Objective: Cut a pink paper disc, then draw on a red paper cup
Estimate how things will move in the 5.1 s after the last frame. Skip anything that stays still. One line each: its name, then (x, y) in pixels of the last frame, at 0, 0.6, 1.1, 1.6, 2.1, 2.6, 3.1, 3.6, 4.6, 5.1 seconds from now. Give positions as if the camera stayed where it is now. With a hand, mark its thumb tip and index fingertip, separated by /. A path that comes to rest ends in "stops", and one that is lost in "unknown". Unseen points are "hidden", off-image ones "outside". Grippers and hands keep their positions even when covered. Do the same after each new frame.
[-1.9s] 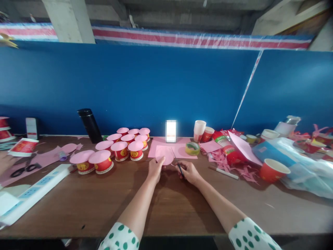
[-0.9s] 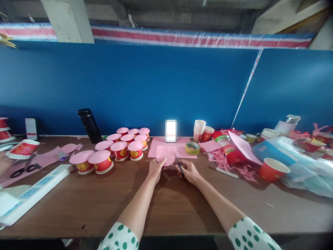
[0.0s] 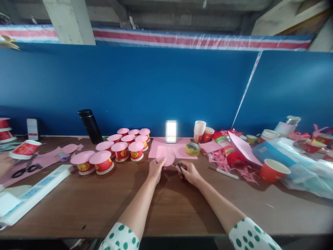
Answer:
pink paper disc: (165, 156) (165, 155) (163, 155) (155, 151) (158, 152) (160, 154) stops
black-handled scissors: (180, 167) (180, 167) (180, 164) (184, 161) (183, 160) stops
left hand: (167, 157)/(166, 160) (166, 157)/(165, 160) (165, 156)/(163, 157) (159, 154)/(156, 154) (161, 155)/(159, 154) (163, 156)/(160, 155) stops
right hand: (176, 166)/(175, 166) (176, 167)/(175, 166) (177, 165)/(177, 164) (183, 161)/(185, 158) (182, 162)/(183, 159) stops

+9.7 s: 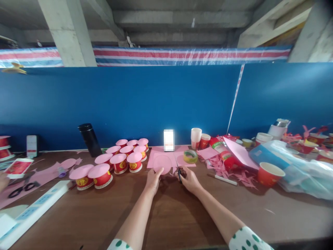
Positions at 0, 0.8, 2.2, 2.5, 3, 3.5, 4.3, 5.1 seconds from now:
right hand: (177, 174)/(176, 169) (180, 173)/(184, 174) (179, 172)/(178, 168) (176, 174)/(177, 169) (176, 173)/(173, 169) stops

